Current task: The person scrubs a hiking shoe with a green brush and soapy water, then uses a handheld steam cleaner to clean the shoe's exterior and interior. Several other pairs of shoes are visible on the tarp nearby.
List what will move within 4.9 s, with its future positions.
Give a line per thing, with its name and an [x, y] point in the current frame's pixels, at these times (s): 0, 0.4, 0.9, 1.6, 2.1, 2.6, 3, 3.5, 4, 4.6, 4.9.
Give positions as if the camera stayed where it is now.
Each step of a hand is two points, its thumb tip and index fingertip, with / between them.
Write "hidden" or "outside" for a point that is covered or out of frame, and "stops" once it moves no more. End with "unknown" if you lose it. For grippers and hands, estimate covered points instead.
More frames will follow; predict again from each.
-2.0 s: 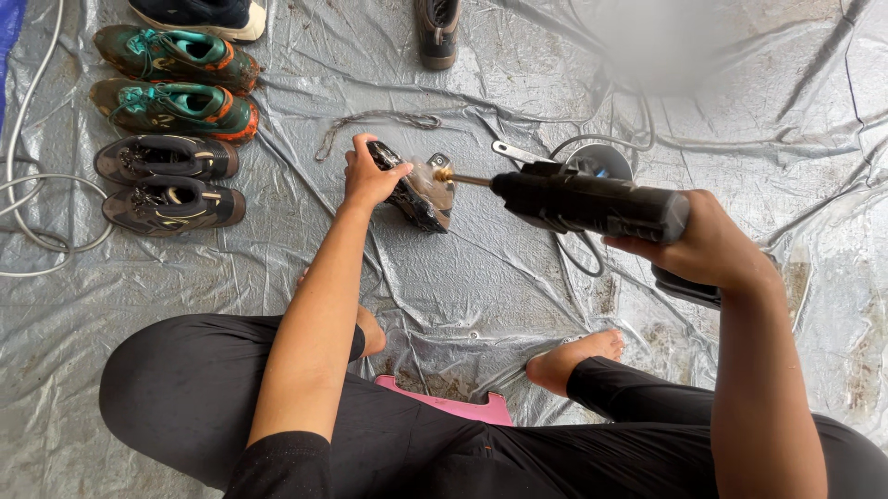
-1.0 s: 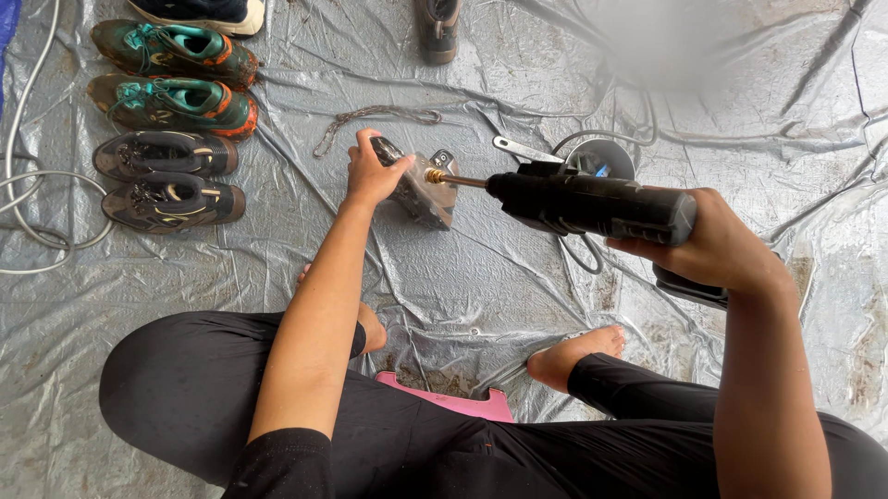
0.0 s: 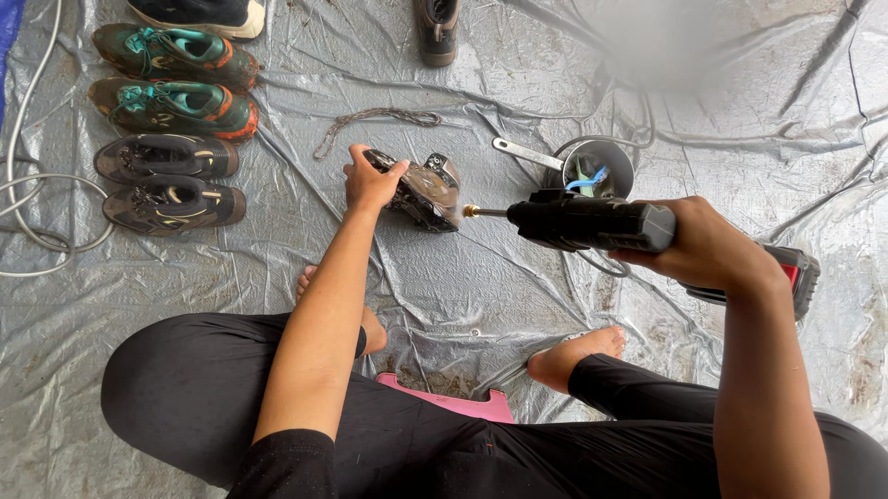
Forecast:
brown hiking shoe: [419, 191] [422, 187] [397, 176] stops
black cordless spray cleaner gun: [591, 223] [592, 219] [603, 211] [584, 215] [585, 208] [591, 201] [592, 198] [586, 202] [583, 206] stops
left hand: [407, 168]/[371, 159] [416, 160]/[377, 155] [396, 139]/[362, 151] [391, 142]/[371, 152] stops
right hand: [619, 263]/[634, 256] [622, 263]/[634, 252] [632, 263]/[637, 247] [613, 259]/[625, 249] [614, 259]/[618, 241] [616, 254]/[614, 227] [617, 250]/[613, 222] [610, 252]/[620, 238] [611, 255]/[619, 240] [609, 254]/[612, 233] [603, 251]/[621, 244]

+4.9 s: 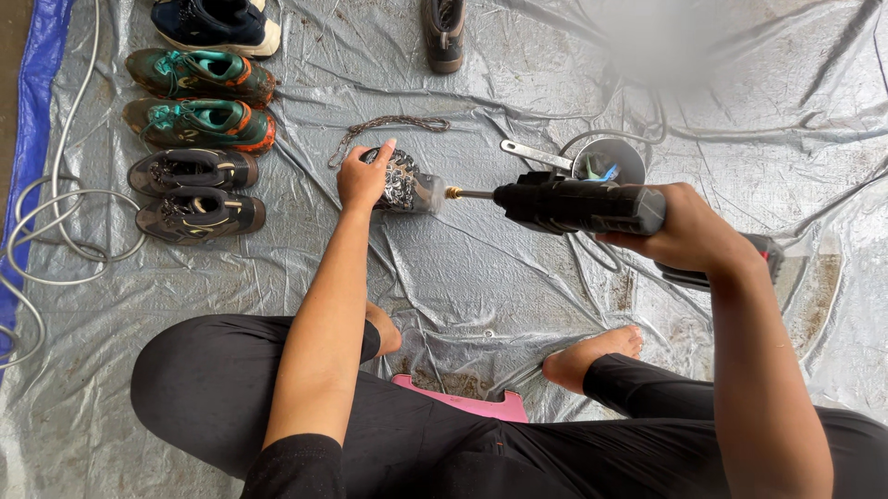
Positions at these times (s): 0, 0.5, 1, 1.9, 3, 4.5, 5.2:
brown hiking shoe: [405, 184] [403, 184] [405, 185] [458, 194] [452, 186] stops
black cordless spray cleaner gun: [580, 205] [577, 202] [574, 208] [621, 217] [611, 236] [612, 246] [594, 243]
left hand: [395, 146]/[372, 156] [392, 148]/[371, 157] [392, 148]/[376, 163] [427, 241]/[445, 240] [428, 214]/[451, 210] [437, 202]/[466, 209] [436, 209]/[458, 218]
right hand: [607, 248]/[625, 241] [602, 246]/[622, 239] [596, 251]/[612, 236] [650, 271]/[658, 252] [636, 301]/[647, 271] [667, 304]/[647, 227] [662, 279]/[655, 262]

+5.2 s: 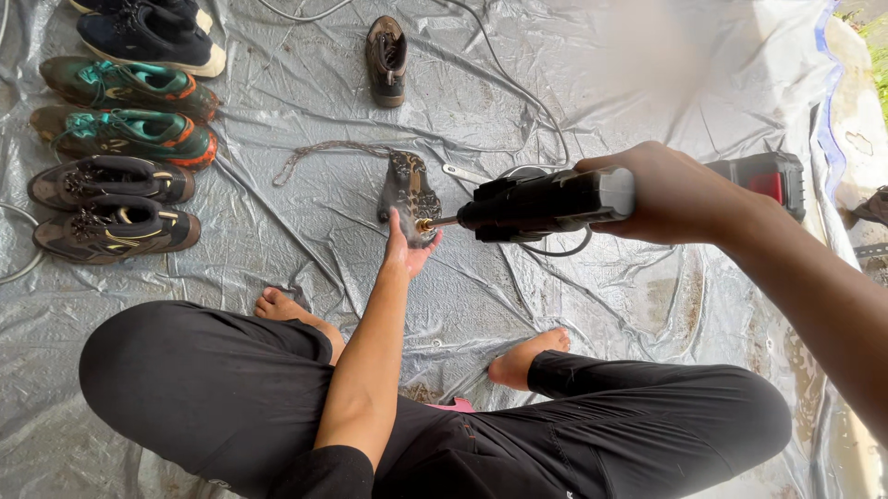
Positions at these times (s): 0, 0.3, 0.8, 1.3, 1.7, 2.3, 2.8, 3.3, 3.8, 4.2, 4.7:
brown hiking shoe: [409, 195] [411, 198] [411, 199] [411, 199] [410, 199] [399, 204] [395, 161] [442, 178] [454, 162] [461, 164] [466, 175]
black cordless spray cleaner gun: [544, 204] [550, 208] [544, 209] [545, 213] [551, 216] [579, 188] [530, 196] [534, 217] [546, 225] [551, 228] [546, 218]
left hand: [392, 213]/[409, 227] [395, 214]/[422, 225] [390, 219]/[403, 238] [392, 225]/[413, 234] [391, 220]/[415, 231] [381, 223]/[414, 216] [416, 222]/[442, 194] [426, 256]/[456, 225] [452, 232]/[480, 203] [464, 252]/[488, 218] [457, 275]/[477, 250]
right hand: [595, 226]/[590, 214] [600, 229]/[598, 218] [594, 235]/[593, 225] [598, 234]/[585, 222] [604, 234]/[588, 232] [624, 224]/[616, 176] [547, 228]/[554, 223] [531, 243]/[532, 226] [533, 248]/[542, 240] [534, 249]/[539, 241] [539, 243]/[539, 231]

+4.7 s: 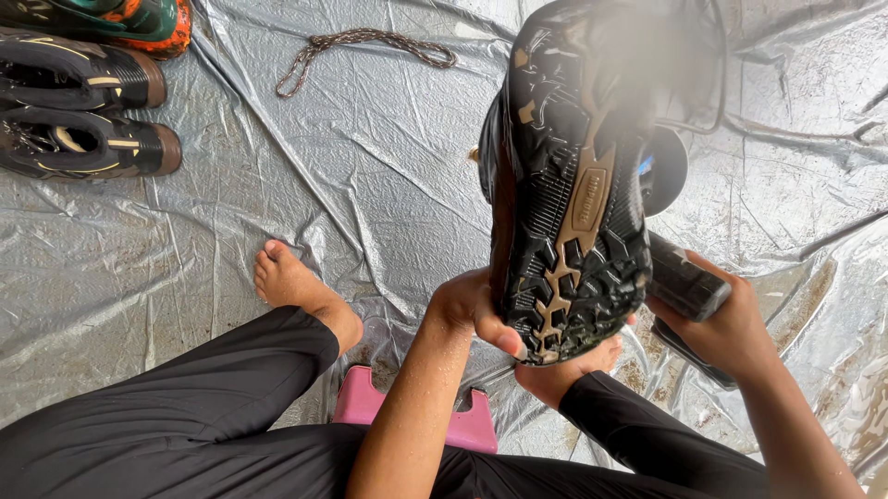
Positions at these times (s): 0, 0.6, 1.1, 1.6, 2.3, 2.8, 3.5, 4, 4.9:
brown hiking shoe: [572, 183] [449, 160] [447, 188] [449, 195] [442, 183] [421, 171] [392, 192] [412, 198] [402, 199]
black cordless spray cleaner gun: [677, 274] [757, 239] [716, 269] [704, 257] [712, 287] [699, 337] [684, 310] [715, 326] [703, 308]
left hand: [517, 355]/[555, 309] [458, 238]/[504, 199] [451, 241]/[484, 217] [454, 256]/[479, 234] [464, 235]/[426, 231] [420, 188]/[396, 171] [383, 146]/[358, 137] [394, 234]/[380, 117] [384, 242]/[351, 148]
right hand: [651, 310]/[657, 288] [781, 316]/[781, 310] [805, 225]/[782, 213] [699, 245]/[675, 220] [754, 374]/[765, 318] [743, 425]/[750, 375] [727, 385]/[739, 318] [757, 387]/[752, 358] [725, 378]/[734, 292]

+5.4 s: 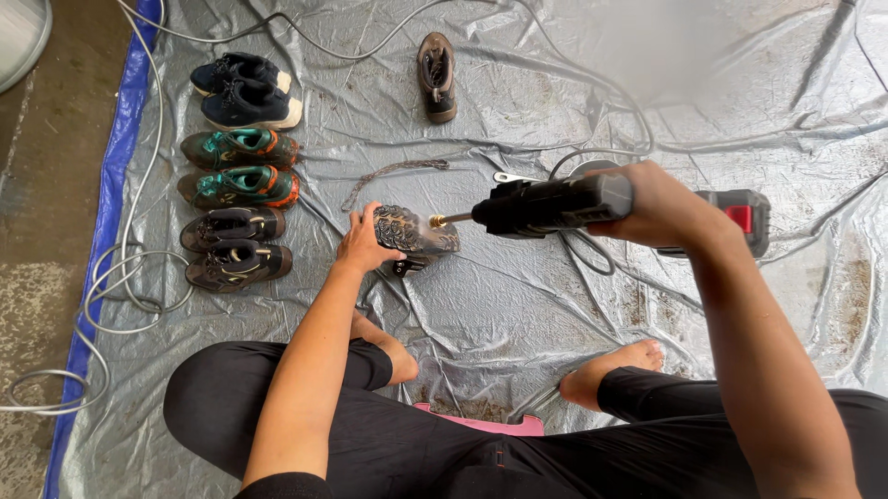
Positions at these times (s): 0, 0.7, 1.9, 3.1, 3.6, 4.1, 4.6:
black cordless spray cleaner gun: [552, 205] [563, 210] [571, 215] [582, 183] [581, 186] [578, 188] [581, 194]
left hand: [407, 267]/[383, 214] [396, 271]/[387, 215] [407, 259]/[380, 200] [435, 244]/[407, 193] [432, 242]/[402, 193] [432, 241]/[401, 192] [431, 247]/[396, 186]
right hand: [583, 240]/[574, 197] [594, 244]/[590, 207] [610, 246]/[609, 224] [630, 227]/[621, 194] [627, 224]/[617, 196] [625, 225]/[613, 193] [628, 230]/[619, 203]

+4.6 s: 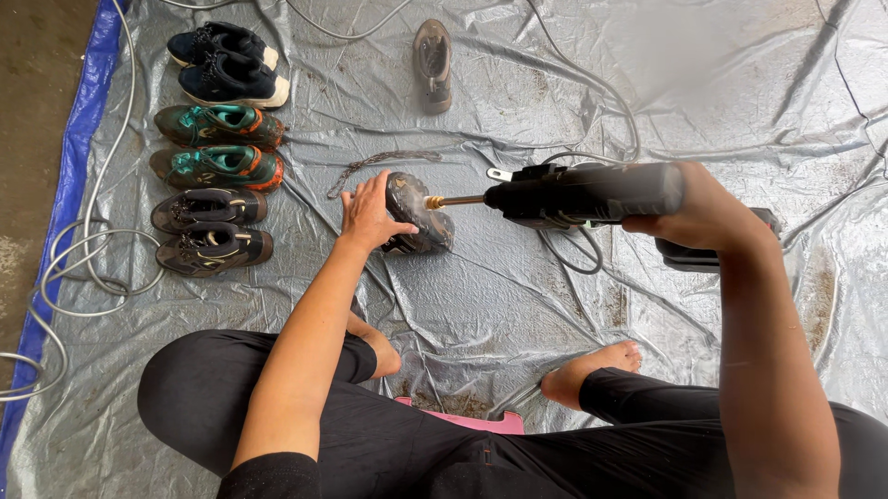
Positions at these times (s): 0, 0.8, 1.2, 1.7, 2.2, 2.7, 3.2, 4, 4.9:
brown hiking shoe: [418, 216] [414, 216] [410, 229] [421, 242] [428, 242] [425, 240] [413, 240] [399, 240] [424, 201]
black cordless spray cleaner gun: [583, 194] [575, 205] [575, 218] [580, 212] [596, 203] [593, 207] [582, 209] [578, 222] [633, 193]
left hand: [423, 239]/[390, 175] [423, 238]/[385, 172] [429, 228]/[376, 192] [413, 217]/[369, 252] [423, 216]/[377, 244] [416, 214]/[371, 246] [388, 223]/[348, 243] [452, 233]/[434, 203] [428, 202]/[426, 167]
right hand: [628, 233]/[620, 205] [622, 242]/[611, 215] [620, 248]/[629, 237] [630, 248]/[626, 225] [643, 245]/[638, 213] [637, 244]/[639, 222] [623, 244]/[626, 228] [614, 256]/[619, 241] [670, 211]/[669, 212]

